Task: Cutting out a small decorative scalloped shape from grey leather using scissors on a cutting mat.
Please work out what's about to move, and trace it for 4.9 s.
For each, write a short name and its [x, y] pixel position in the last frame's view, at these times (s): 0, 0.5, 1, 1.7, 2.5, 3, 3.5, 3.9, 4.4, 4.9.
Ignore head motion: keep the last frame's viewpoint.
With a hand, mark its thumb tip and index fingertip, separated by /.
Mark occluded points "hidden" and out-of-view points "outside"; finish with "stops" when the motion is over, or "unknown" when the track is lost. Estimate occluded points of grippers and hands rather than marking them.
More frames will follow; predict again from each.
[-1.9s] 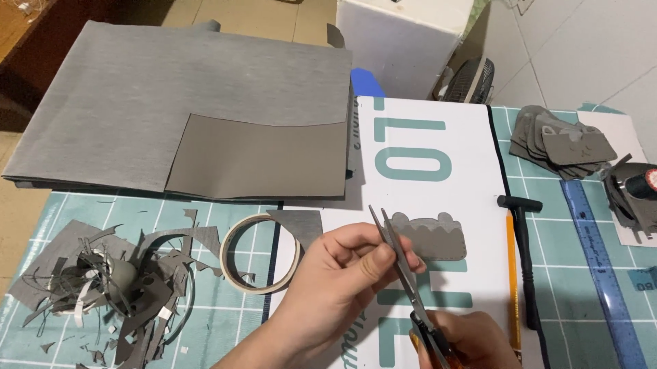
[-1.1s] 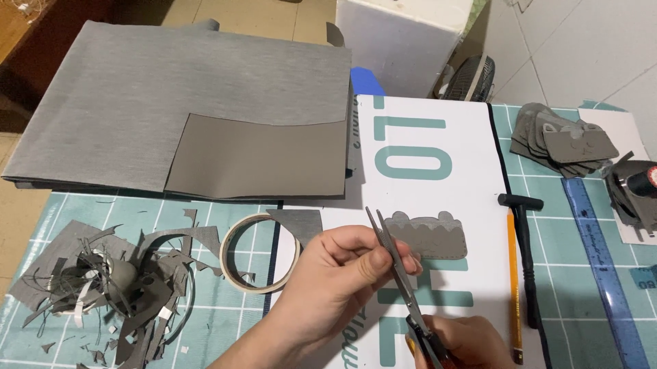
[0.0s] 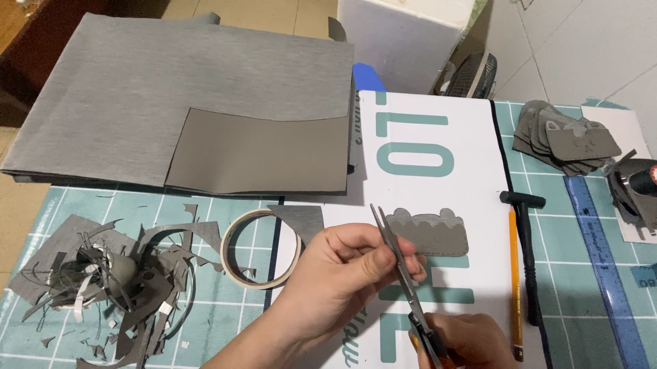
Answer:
orange-handled scissors: [419, 313] [419, 311] [420, 309] [432, 308] [456, 282] [569, 297] [587, 285] [577, 299] [571, 321] [424, 294]
tiny grey leather sliver: [395, 250] [395, 250] [397, 246] [401, 244] [432, 269] [449, 283] [447, 277] [441, 272] [436, 268] [400, 227]
left hand: [391, 252]/[408, 251] [391, 252]/[406, 250] [391, 246]/[401, 249] [395, 247]/[408, 248] [360, 205]/[379, 221] [442, 285]/[438, 285] [438, 275]/[440, 278] [426, 260]/[428, 272] [426, 261]/[422, 279] [390, 232]/[392, 244]
right hand: [419, 362]/[413, 348] [407, 358]/[419, 361] [418, 338]/[430, 349] [430, 345]/[440, 348] [460, 303]/[472, 339] [450, 305]/[485, 298] [461, 295]/[484, 292] [467, 295]/[494, 284] [449, 295]/[489, 299] [413, 348]/[415, 344]

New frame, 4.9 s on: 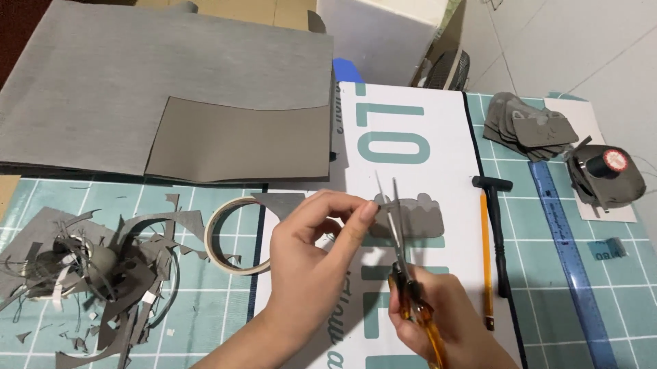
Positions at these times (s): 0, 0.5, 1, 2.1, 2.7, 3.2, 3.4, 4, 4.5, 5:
orange-handled scissors: [403, 273] [405, 266] [402, 265] [412, 317] stops
tiny grey leather sliver: [379, 204] [394, 219] [390, 216] hidden hidden [380, 230] [382, 231] [387, 224] [433, 215] [429, 220]
left hand: [370, 208]/[372, 220] [388, 222]/[387, 233] [383, 220]/[385, 232] [301, 251]/[308, 263] [356, 228]/[351, 231] [373, 231]/[369, 248] [377, 233]/[375, 245] [378, 230]/[376, 235] [382, 245]/[384, 236] [372, 246]/[381, 233]
right hand: [395, 323]/[396, 319] [398, 310]/[399, 323] [407, 313]/[400, 324] [432, 324]/[441, 320] [372, 247]/[379, 240] [388, 221]/[395, 228] [388, 223]/[395, 229] [397, 226]/[393, 228] [438, 211]/[435, 214] [439, 218]/[432, 222]

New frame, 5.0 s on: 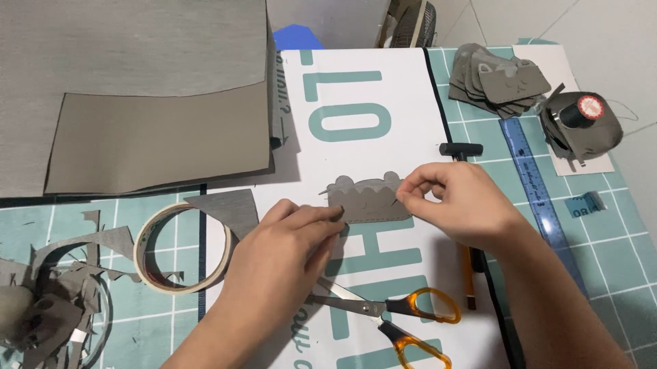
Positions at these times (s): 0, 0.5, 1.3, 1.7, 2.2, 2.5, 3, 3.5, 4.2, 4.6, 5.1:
tiny grey leather sliver: [395, 202] [401, 197] [400, 179] [404, 180] [369, 228] [370, 237] [409, 207] [401, 214] [409, 204] [392, 199] [394, 199]
left hand: [332, 241]/[342, 225] [335, 241]/[342, 227] [313, 206]/[318, 196] [312, 205]/[311, 198] [358, 233]/[347, 235] [359, 234]/[347, 237] [366, 238]/[368, 215] [353, 247]/[367, 231] [363, 237]/[369, 209] [336, 218]/[348, 202] [342, 240]/[361, 216]
right hand: [406, 198]/[399, 203] [407, 203]/[403, 201] [413, 202]/[401, 176] [420, 191]/[407, 178] [377, 228]/[374, 232] [383, 242]/[374, 240] [418, 209]/[418, 213] [408, 216]/[408, 221] [418, 207]/[414, 212] [400, 203]/[392, 203] [404, 201]/[395, 202]

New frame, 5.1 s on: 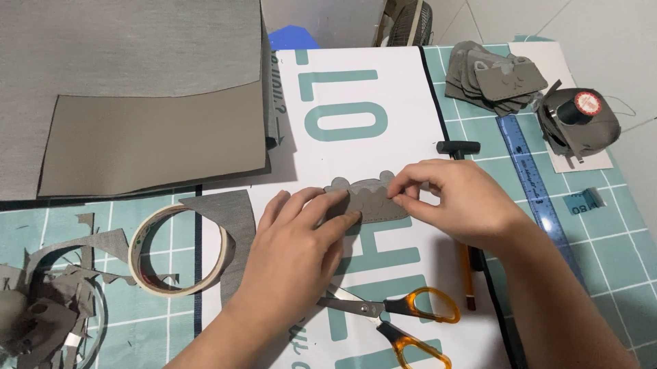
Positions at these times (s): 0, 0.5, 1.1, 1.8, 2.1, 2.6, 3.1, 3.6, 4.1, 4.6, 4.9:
tiny grey leather sliver: [389, 198] [393, 209] [389, 197] [389, 198] [390, 200] [403, 182] [391, 209] [392, 211] [389, 204] [390, 202] [392, 197]
left hand: [336, 240]/[356, 216] [337, 241]/[354, 216] [337, 239]/[354, 216] [334, 240]/[355, 216] [337, 238]/[355, 216] [333, 240]/[357, 211] [303, 220]/[313, 224] [303, 220]/[317, 219] [310, 223]/[325, 220] stops
right hand: [398, 200]/[390, 201] [400, 215]/[397, 214] [398, 203]/[389, 199] [398, 201]/[388, 199] [398, 202]/[390, 203] [416, 187]/[408, 189] [397, 215]/[394, 215] [398, 216]/[396, 214] [397, 210]/[392, 209] [398, 202]/[397, 205] [401, 198]/[395, 202]

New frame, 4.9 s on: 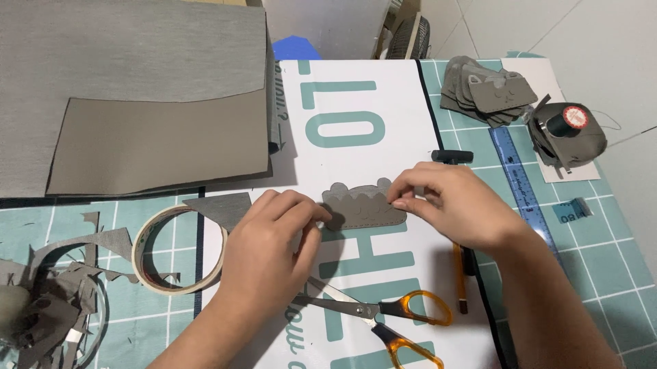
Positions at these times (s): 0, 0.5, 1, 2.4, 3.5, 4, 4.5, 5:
orange-handled scissors: [373, 311] [373, 311] [373, 311] [370, 311] [434, 158] [449, 164] [429, 177] [427, 176]
tiny grey leather sliver: [389, 202] [391, 215] [391, 214] hidden hidden [355, 231] [350, 238] [351, 237]
left hand: [310, 222]/[325, 221] [311, 222]/[326, 220] [309, 221]/[324, 219] [299, 274]/[281, 268] [260, 270]/[277, 270] [344, 231]/[348, 238] [345, 235]/[354, 233] [345, 236]/[350, 236]
right hand: [398, 203]/[392, 207] [397, 220]/[397, 222] [396, 216]/[398, 220] [419, 341]/[438, 318] [432, 195]/[452, 202] [370, 238]/[389, 215] [357, 250]/[372, 221] [357, 247]/[371, 223]

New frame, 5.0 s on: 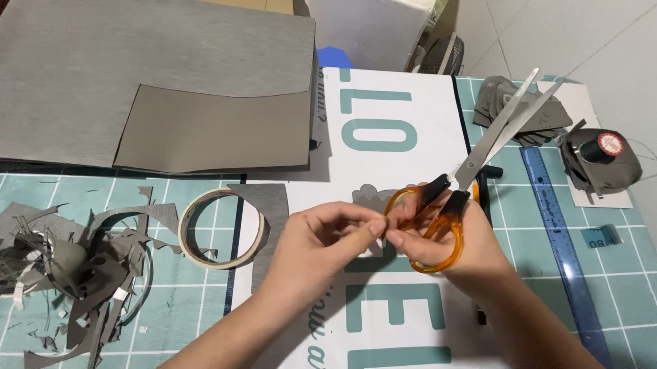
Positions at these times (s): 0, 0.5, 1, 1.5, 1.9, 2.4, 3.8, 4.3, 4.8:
orange-handled scissors: [462, 178] [420, 195] [370, 240] [367, 239] [369, 238] [369, 237] [372, 240] [376, 256] [381, 259]
tiny grey leather sliver: [385, 228] [346, 186] [322, 173] [327, 174] [326, 172] [325, 170] [326, 179] [325, 199] [333, 209]
left hand: [381, 224]/[384, 225] [338, 189]/[343, 186] [317, 171]/[323, 173] [320, 174]/[326, 178] [318, 171]/[326, 179] [318, 171]/[324, 177] [322, 184]/[345, 168] [327, 199]/[350, 206] [337, 207]/[351, 215]
right hand: [389, 238]/[404, 217] [369, 261]/[388, 252] [374, 296]/[384, 285] [373, 283]/[384, 296] [374, 284]/[386, 293] [374, 280]/[386, 292] [368, 297]/[388, 288] [390, 325]/[399, 287] [390, 335]/[404, 289]

